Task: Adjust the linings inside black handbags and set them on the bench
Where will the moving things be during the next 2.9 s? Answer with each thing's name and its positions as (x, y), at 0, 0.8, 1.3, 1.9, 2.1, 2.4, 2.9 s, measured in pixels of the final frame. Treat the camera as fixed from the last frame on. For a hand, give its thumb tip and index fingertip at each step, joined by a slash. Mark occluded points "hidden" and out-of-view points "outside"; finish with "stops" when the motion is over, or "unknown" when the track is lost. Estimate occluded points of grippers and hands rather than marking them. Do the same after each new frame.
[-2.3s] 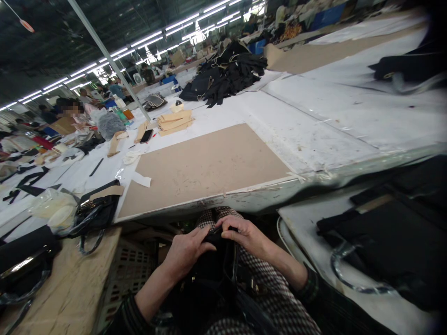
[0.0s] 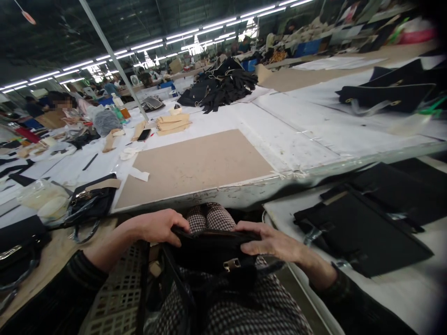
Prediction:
black handbag with plastic-wrapped handles: (210, 264) (213, 250) (215, 248) (214, 248) (213, 250) stops
left hand: (181, 246)/(190, 242) (204, 224)/(209, 225) (205, 224)/(208, 222) (207, 225)/(208, 218) (206, 224)/(207, 218) (205, 223)/(204, 219) (207, 226)/(211, 219)
right hand: (245, 248)/(234, 236) (238, 232)/(234, 224) (242, 230)/(240, 227) (238, 233)/(231, 227) (231, 237)/(227, 235) (229, 231)/(233, 241) (232, 224)/(236, 228)

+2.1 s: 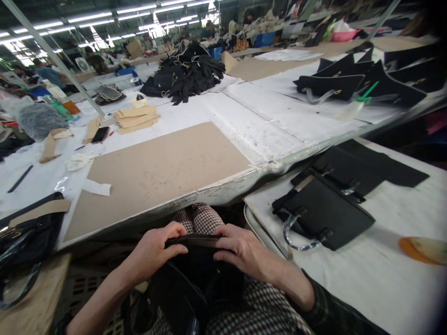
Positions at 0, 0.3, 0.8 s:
right hand: (217, 258)/(212, 255) (214, 250)/(220, 260) (216, 238)/(221, 241)

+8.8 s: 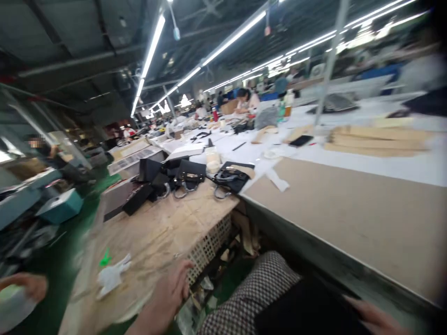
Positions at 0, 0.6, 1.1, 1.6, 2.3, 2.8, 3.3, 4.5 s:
left hand: (202, 265)/(211, 259) (324, 307)/(325, 280) (306, 304)/(313, 303) (296, 301)/(298, 297) (312, 296)/(306, 305) (317, 308)/(309, 315) (317, 329)/outside (299, 313)/(286, 315)

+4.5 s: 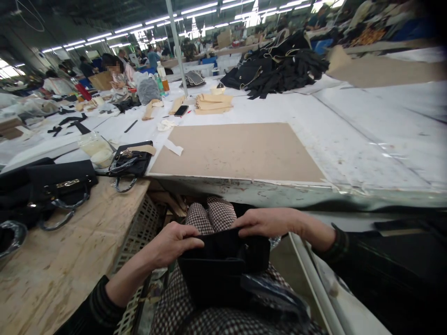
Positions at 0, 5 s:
black handbag with plastic-wrapped handles: (223, 270) (227, 246)
left hand: (203, 242)/(199, 250) (210, 236)/(215, 219)

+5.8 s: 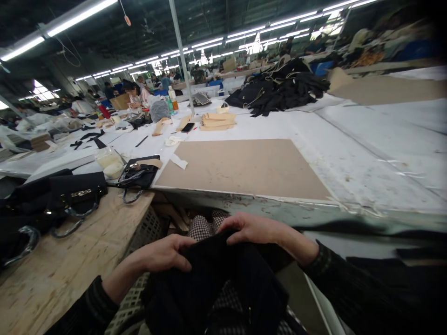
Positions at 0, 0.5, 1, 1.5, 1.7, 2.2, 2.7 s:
black handbag with plastic-wrapped handles: (217, 277) (212, 269) (217, 275) (216, 278) (217, 280) (224, 275) (222, 275)
left hand: (190, 272)/(202, 263) (212, 244)/(206, 252) (216, 255)/(209, 256) (211, 243)/(202, 252) (212, 246)/(203, 255) (217, 251)/(213, 250) (215, 244)/(211, 248)
right hand: (230, 244)/(218, 239) (219, 242)/(217, 242) (221, 249)/(221, 247) (217, 242)/(214, 244) (217, 243)/(216, 248) (266, 264)/(247, 257) (270, 249)/(269, 262)

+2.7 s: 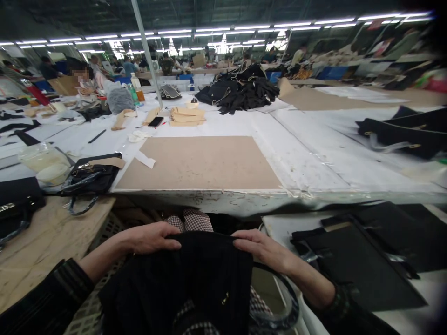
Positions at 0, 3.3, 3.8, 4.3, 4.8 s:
left hand: (182, 247)/(179, 252) outside outside unknown

